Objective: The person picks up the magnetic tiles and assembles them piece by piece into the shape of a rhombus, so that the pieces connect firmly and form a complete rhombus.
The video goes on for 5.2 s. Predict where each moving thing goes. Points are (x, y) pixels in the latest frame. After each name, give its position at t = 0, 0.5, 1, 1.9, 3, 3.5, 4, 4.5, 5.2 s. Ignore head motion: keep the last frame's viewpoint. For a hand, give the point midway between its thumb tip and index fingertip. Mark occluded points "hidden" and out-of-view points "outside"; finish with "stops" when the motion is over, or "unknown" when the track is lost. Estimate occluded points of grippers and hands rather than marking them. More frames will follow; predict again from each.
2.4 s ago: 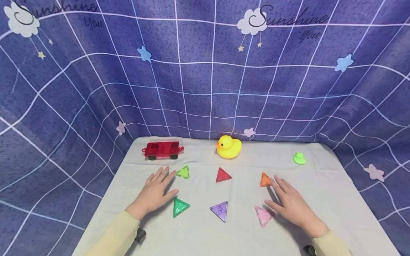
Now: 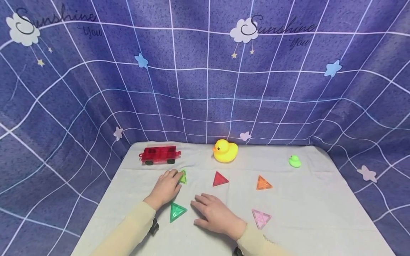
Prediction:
lime green triangular magnetic tile: (183, 177) (183, 177) (182, 177) (181, 177) (180, 178) (180, 179) (181, 181) (183, 183) (188, 185)
dark green triangular magnetic tile: (177, 211) (177, 211) (175, 211) (175, 211) (183, 204) (186, 200) (188, 194) (191, 189) (192, 187)
left hand: (178, 178) (173, 178) (173, 179) (172, 180) (170, 183) (172, 183) (173, 187) (175, 190) (180, 191)
right hand: (189, 212) (176, 221) (173, 220) (173, 219) (183, 209) (186, 203) (189, 198) (191, 194) (191, 193)

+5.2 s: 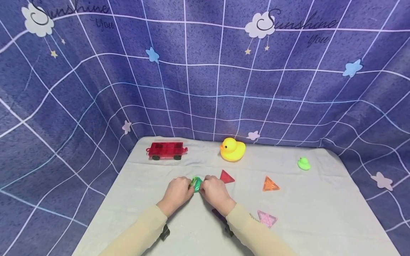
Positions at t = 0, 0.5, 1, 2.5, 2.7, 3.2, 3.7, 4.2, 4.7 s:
right hand: (197, 190) (198, 191) (197, 191) (198, 193) (199, 192) (213, 181) (225, 178) stops

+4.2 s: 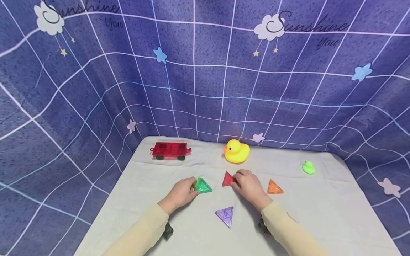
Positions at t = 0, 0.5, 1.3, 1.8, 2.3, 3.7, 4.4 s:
red triangular magnetic tile: (228, 180) (229, 179) (230, 181) (229, 183) (226, 183) (213, 184) (210, 182)
right hand: (228, 181) (229, 182) (231, 182) (230, 184) (227, 186) (213, 189) (210, 188)

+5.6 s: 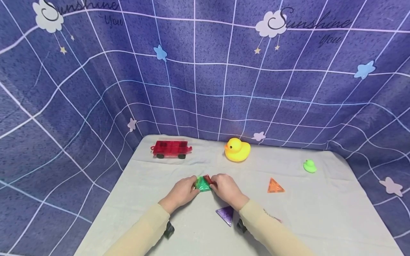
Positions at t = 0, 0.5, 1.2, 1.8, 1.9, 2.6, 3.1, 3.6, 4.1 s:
right hand: (206, 185) (207, 187) (206, 188) (207, 188) (208, 189) (231, 191) (242, 191) (259, 185) (267, 187)

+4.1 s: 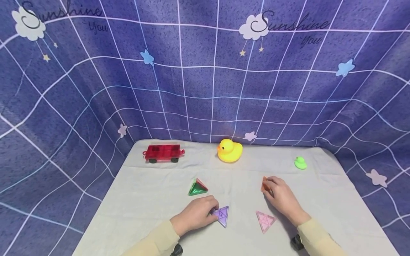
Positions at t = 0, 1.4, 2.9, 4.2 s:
purple triangular magnetic tile: (222, 215) (221, 216) (221, 207) (220, 198)
orange triangular magnetic tile: (265, 186) (267, 185) (260, 191) (251, 194)
left hand: (214, 215) (214, 215) (212, 209) (212, 202)
right hand: (259, 186) (262, 186) (254, 193) (245, 194)

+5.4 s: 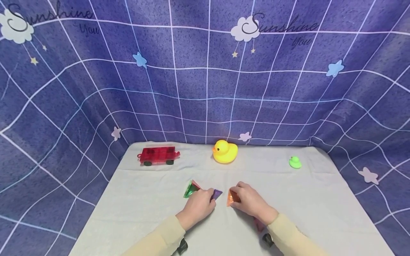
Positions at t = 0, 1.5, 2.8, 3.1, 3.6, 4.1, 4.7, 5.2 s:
left hand: (208, 199) (212, 201) (217, 201) stops

